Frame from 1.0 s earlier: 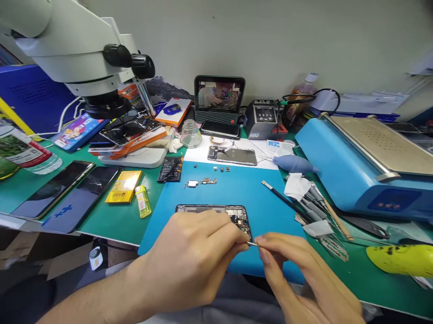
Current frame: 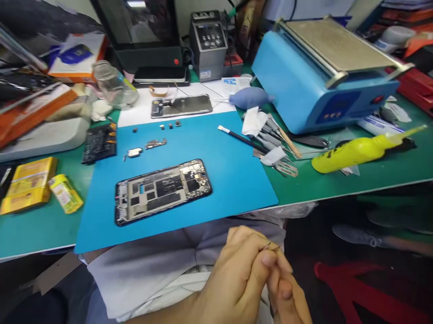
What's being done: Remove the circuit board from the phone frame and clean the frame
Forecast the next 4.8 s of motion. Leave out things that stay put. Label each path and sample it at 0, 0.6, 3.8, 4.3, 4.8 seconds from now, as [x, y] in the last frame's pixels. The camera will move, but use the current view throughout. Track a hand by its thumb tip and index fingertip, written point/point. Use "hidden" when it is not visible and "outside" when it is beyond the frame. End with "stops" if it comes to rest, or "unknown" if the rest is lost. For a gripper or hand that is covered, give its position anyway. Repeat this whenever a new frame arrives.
small thin metal strip: [269, 246] [296, 224] [290, 227] [285, 231] [279, 235]
left hand: [274, 256]/[284, 272] [305, 224]/[319, 225] [292, 222]/[308, 225] [297, 231]/[353, 257] [298, 230]/[304, 229]
right hand: [287, 289]/[251, 266] [287, 242]/[269, 240] [274, 238]/[272, 245] unknown

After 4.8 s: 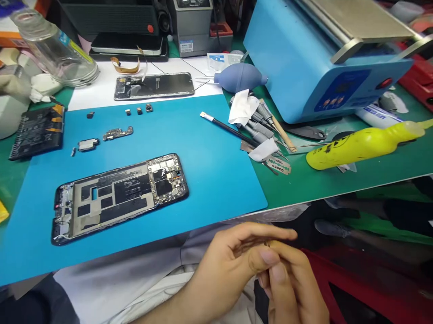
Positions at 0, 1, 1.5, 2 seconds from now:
small thin metal strip: [267, 244] [260, 217] hidden hidden
left hand: [290, 246]/[295, 236] [274, 217]/[259, 247] [279, 211]/[270, 235] [275, 213]/[267, 224]
right hand: [265, 254]/[254, 249] [259, 222]/[247, 228] [259, 221]/[246, 228] [264, 220]/[253, 222]

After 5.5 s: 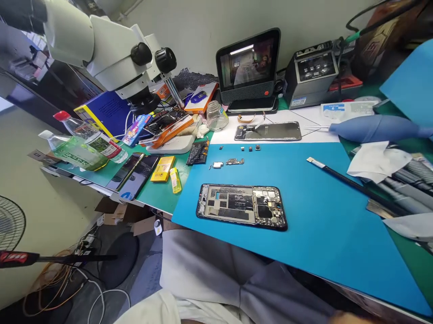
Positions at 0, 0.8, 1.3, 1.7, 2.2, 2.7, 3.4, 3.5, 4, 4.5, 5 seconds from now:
metal tweezers: hidden hidden hidden outside outside outside outside outside outside [405, 233] [376, 215]
small white wipe: [411, 226] [411, 226] [417, 220] [422, 215] [428, 209] outside outside outside [423, 198] stops

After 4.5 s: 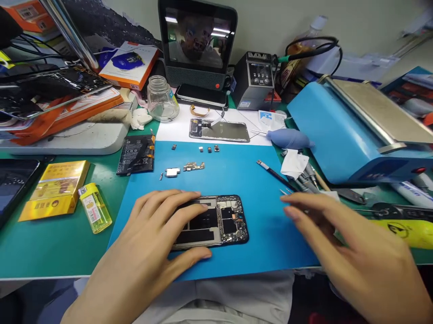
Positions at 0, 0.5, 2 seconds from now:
phone frame with circuit board: [205, 221] [212, 227] [211, 230]
metal tweezers: [308, 211] [302, 206] [317, 214]

